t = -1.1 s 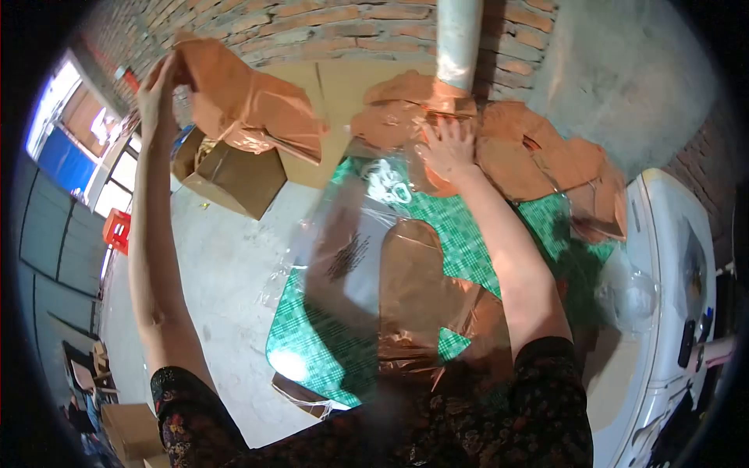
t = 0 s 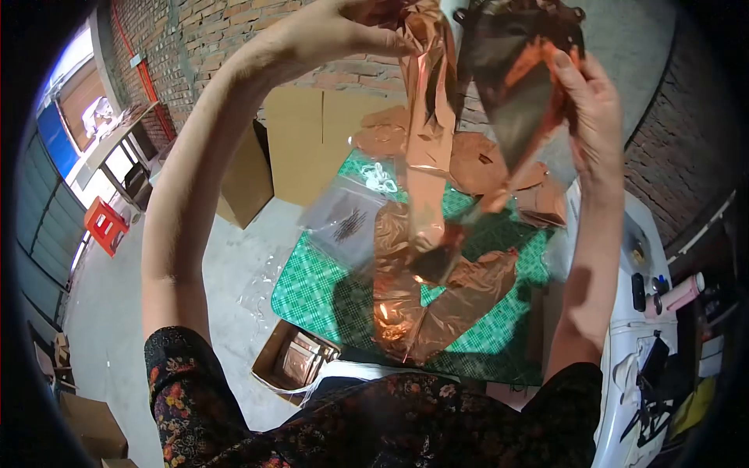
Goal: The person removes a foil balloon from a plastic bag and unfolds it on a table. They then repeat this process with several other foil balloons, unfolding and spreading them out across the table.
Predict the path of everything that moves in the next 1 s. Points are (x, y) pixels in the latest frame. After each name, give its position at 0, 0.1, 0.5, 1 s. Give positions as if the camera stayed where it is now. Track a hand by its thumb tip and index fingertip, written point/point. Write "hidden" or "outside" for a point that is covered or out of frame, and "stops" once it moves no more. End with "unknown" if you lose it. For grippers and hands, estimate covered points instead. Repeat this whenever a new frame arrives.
copper foil balloon: (429, 129) (433, 149) (447, 175) (437, 130)
rounded copper foil balloon with tabs: (515, 99) (555, 127) (579, 231) (519, 231)
left hand: (410, 41)/(423, 11) (412, 45)/(427, 21) (459, 44)/(450, 50) (538, 52)/(520, 63)
right hand: (559, 56)/(545, 49) (596, 78)/(581, 67) (625, 172)/(613, 162) (564, 145)/(550, 146)

